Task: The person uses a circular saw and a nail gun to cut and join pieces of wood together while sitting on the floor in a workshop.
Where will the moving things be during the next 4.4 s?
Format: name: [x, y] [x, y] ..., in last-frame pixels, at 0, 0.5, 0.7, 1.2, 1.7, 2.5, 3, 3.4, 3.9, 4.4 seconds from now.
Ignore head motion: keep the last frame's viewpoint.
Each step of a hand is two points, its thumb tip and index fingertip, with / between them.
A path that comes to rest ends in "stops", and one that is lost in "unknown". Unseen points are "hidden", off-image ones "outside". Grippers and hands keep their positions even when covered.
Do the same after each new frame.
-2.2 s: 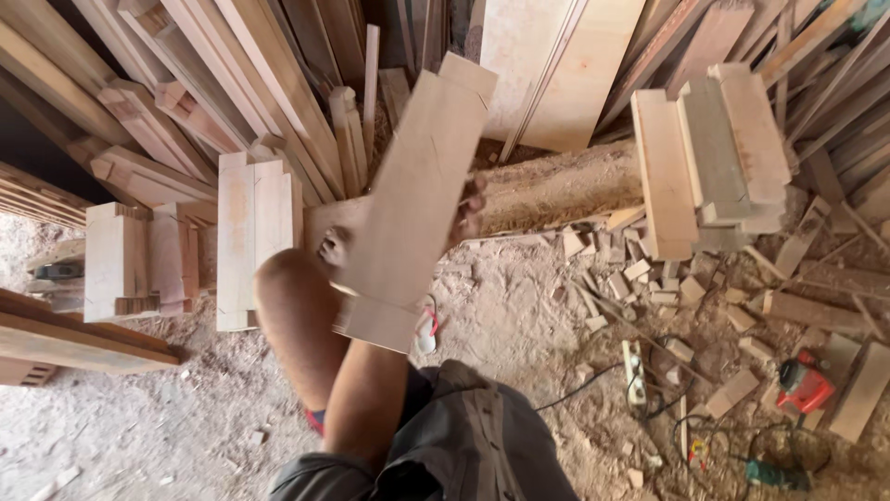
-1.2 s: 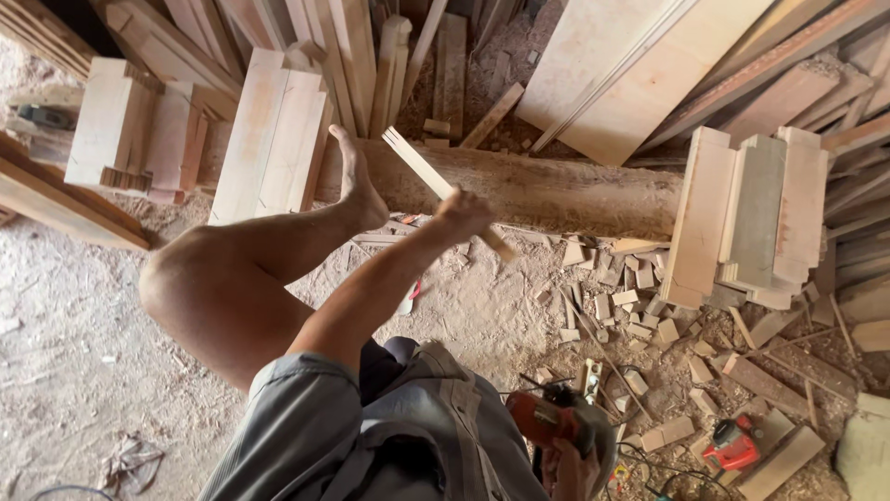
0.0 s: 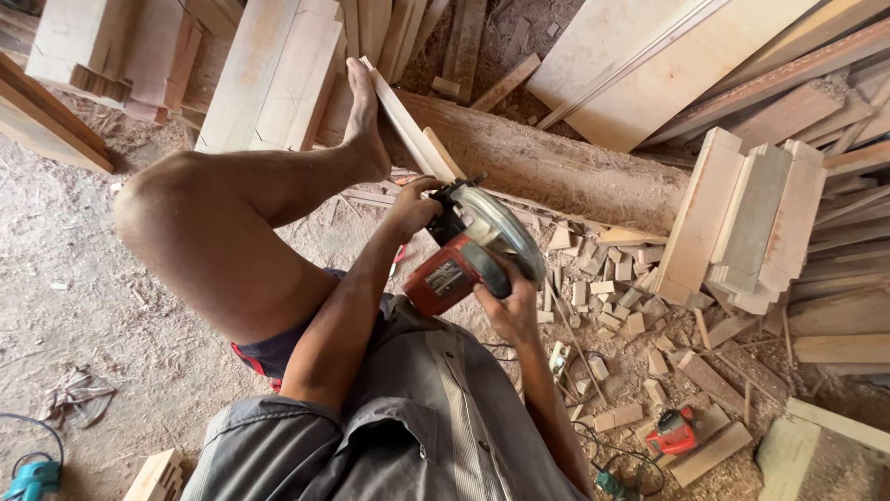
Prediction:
red and silver circular saw: [477, 253] [482, 252] [480, 248] [470, 239] [477, 247] [461, 245] [452, 239] [496, 281] [542, 310] [541, 312]
left hand: [436, 210]/[444, 184] [443, 208]/[449, 187] [444, 206]/[448, 186] [442, 198]/[448, 182] [443, 206]/[447, 185] [435, 203]/[438, 177] [431, 205]/[433, 173] [447, 180]/[429, 174] [422, 190]/[432, 183] [423, 193]/[422, 189]
right hand: [480, 286]/[482, 263] [485, 277]/[488, 270] [484, 275]/[489, 269] [478, 274]/[482, 269] [481, 281]/[487, 271] [469, 282]/[476, 285] [457, 279]/[461, 278] [498, 313]/[508, 286] [522, 344]/[528, 315] [533, 349]/[542, 320]

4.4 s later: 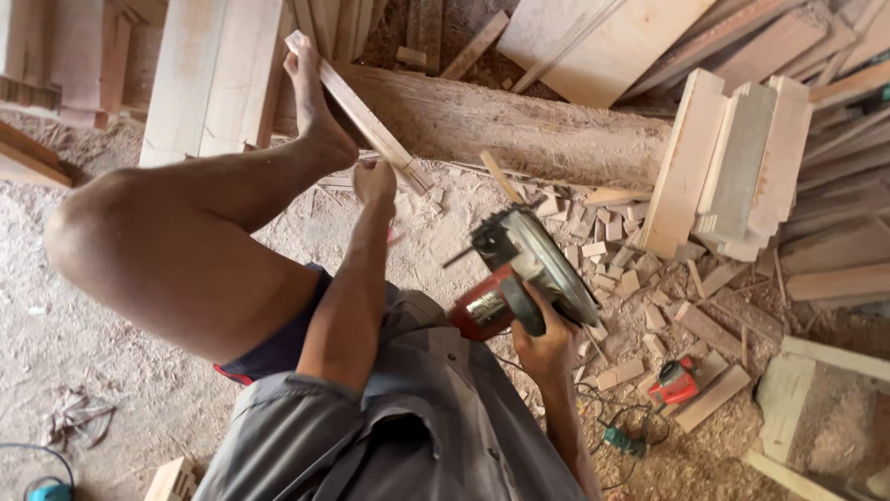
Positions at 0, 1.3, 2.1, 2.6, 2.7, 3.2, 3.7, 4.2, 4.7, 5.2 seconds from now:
pale wooden board with tenon ends: [362, 116] [310, 127] [310, 127] [310, 127] [310, 127] [310, 127] [330, 123] [358, 116] [392, 93] [408, 105]
red and silver circular saw: [526, 278] [429, 217] [436, 225] [418, 211] [418, 207] [420, 217] [460, 259] [526, 284] stops
left hand: [388, 169]/[387, 165] [388, 176]/[393, 158] [393, 183]/[392, 159] [381, 169]/[386, 153] [380, 169]/[383, 151] [386, 177]/[374, 143] [393, 170]/[378, 157] [353, 140]/[369, 147] [351, 94]/[410, 111] [394, 134]/[408, 107]
right hand: [522, 316]/[528, 286] [437, 247]/[443, 238] [442, 256]/[447, 242] [431, 244]/[436, 236] [431, 247]/[436, 241] [435, 253]/[439, 246] [468, 288]/[468, 256] [500, 329]/[500, 289] stops

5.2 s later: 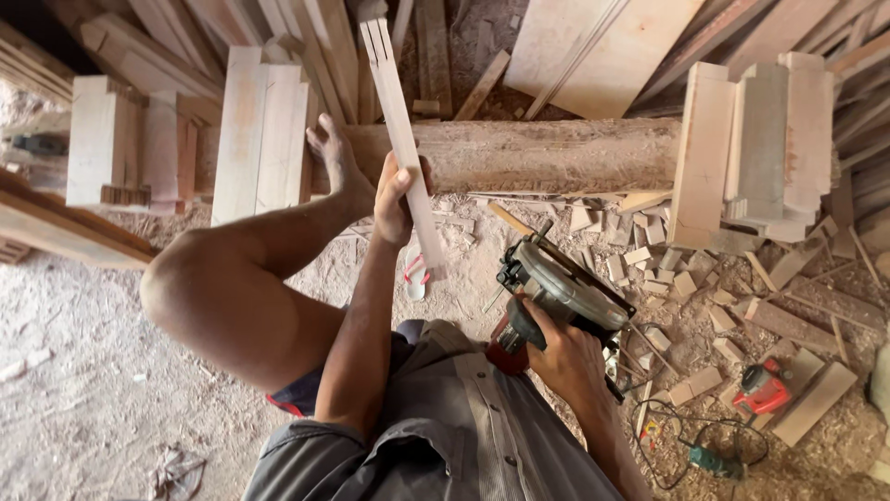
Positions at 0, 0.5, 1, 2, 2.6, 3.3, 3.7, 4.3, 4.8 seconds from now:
pale wooden board with tenon ends: [402, 146] [522, 186] [732, 172] [702, 163] stops
pale wooden board with tenon ends: [282, 143] [282, 143] [282, 143] [297, 149] [300, 120] [401, 187] [401, 188] [377, 179] [377, 179]
red and silver circular saw: [553, 296] [602, 354] [613, 412] [574, 341] [576, 344] [557, 318] [479, 281] [477, 266] [471, 263]
left hand: [405, 172]/[418, 147] [523, 181]/[507, 183] [709, 175]/[661, 145] [318, 222]/[277, 193] [308, 153]/[290, 160] [428, 193]/[431, 205] [434, 239]/[426, 217] [431, 233]/[429, 210] [430, 227]/[431, 209]
right hand: [527, 341]/[527, 295] [567, 388]/[574, 342] [571, 435]/[592, 390] [553, 381]/[555, 335] [559, 377]/[566, 332] [560, 354]/[561, 319] [489, 309]/[488, 284] [488, 291]/[491, 288] [484, 288]/[488, 280]

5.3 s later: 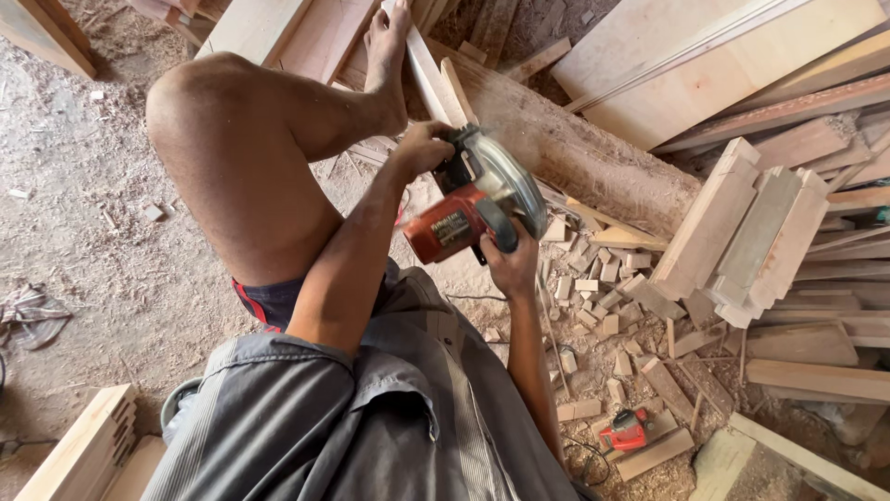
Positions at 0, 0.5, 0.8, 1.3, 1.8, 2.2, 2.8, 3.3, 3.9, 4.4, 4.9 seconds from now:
pale wooden board with tenon ends: [430, 78] [430, 78] [430, 78] [430, 78] [431, 91] [420, 81] [406, 67] stops
red and silver circular saw: [476, 200] [477, 204] [468, 197] [458, 202] [531, 271] [549, 292] [519, 259] [482, 200] [471, 190] [466, 181] [478, 212]
left hand: [450, 153]/[457, 139] [448, 156]/[455, 143] [445, 149]/[448, 131] [445, 160]/[450, 135] [470, 139]/[435, 134] [435, 147]/[446, 144] [416, 134]/[419, 128] [442, 154]/[442, 123] [440, 143]/[443, 126] [436, 136]/[442, 127] [445, 161]/[443, 138]
right hand: [486, 238]/[490, 239] [486, 239]/[490, 234] [475, 239]/[481, 233] [462, 245]/[466, 239] [527, 301]/[535, 270] [523, 313]/[535, 288] [522, 290]/[528, 269] [488, 229]/[492, 214] [481, 217]/[484, 212] [474, 210]/[477, 201] [487, 241]/[492, 238]

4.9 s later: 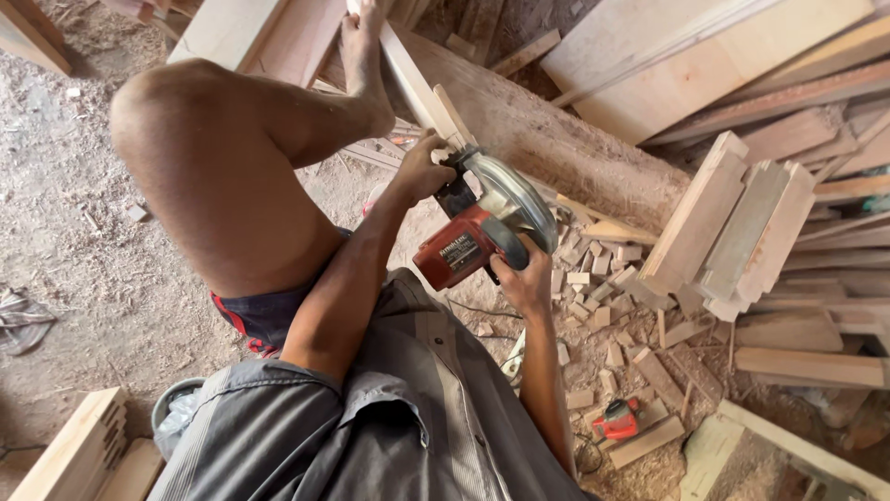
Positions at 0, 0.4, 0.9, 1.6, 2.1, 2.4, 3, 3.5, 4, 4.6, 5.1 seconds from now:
pale wooden board with tenon ends: [410, 78] [410, 78] [410, 78] [410, 78] [443, 72] [464, 22] [426, 73] [414, 64] stops
red and silver circular saw: [485, 224] [464, 195] [461, 203] [538, 272] [553, 289] [556, 289] [556, 293] [489, 219] [484, 204] [477, 188] [479, 189]
left hand: [451, 172]/[449, 148] [433, 143]/[437, 128] [437, 152]/[435, 128] [452, 115]/[419, 117] [423, 86]/[452, 117] [459, 47]/[447, 20] [440, 114]/[463, 98] [449, 156]/[446, 131] [445, 152]/[447, 127] [444, 137]/[447, 122] [445, 144]/[446, 120]
right hand: [496, 256]/[499, 252] [474, 230]/[479, 226] [469, 243]/[477, 233] [522, 302]/[531, 270] [528, 318]/[535, 286] [527, 318]/[539, 285] [536, 320]/[546, 291] [499, 246]/[505, 221] [492, 232]/[497, 230] [487, 215]/[490, 211] [486, 224]/[491, 218]

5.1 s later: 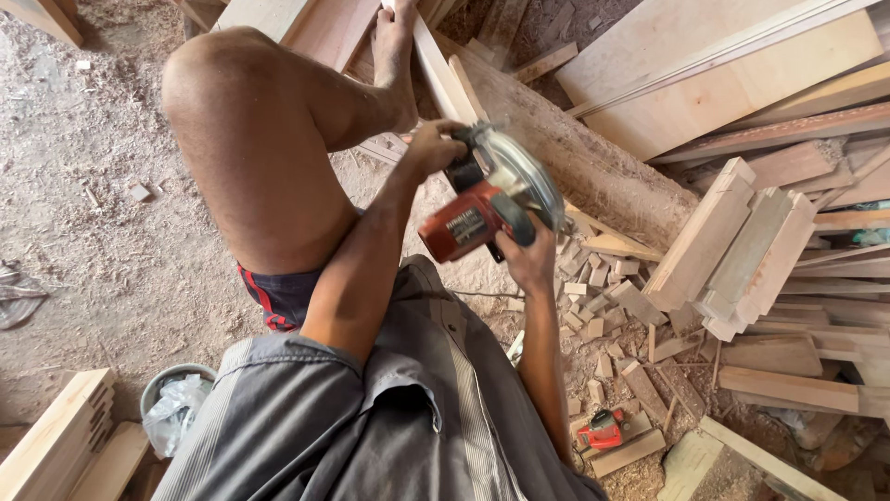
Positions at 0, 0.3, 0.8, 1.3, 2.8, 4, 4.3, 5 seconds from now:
pale wooden board with tenon ends: [437, 72] [437, 72] [437, 72] [437, 72] [421, 72] [417, 62] stops
red and silver circular saw: [492, 199] [498, 217] [478, 186] [472, 192] [537, 283] [462, 198] [459, 191] [465, 201]
left hand: [461, 152]/[464, 128] [466, 164]/[459, 124] [455, 135]/[456, 117] [457, 146]/[459, 120] [414, 110]/[411, 115] [433, 143]/[440, 127] [432, 137]/[439, 122] [435, 148]/[442, 129]
right hand: [499, 234]/[503, 228] [508, 246]/[513, 244] [485, 224]/[491, 223] [472, 233]/[479, 222] [513, 311]/[524, 284] [468, 228]/[470, 222] [466, 225]/[468, 225] [469, 236]/[474, 240]

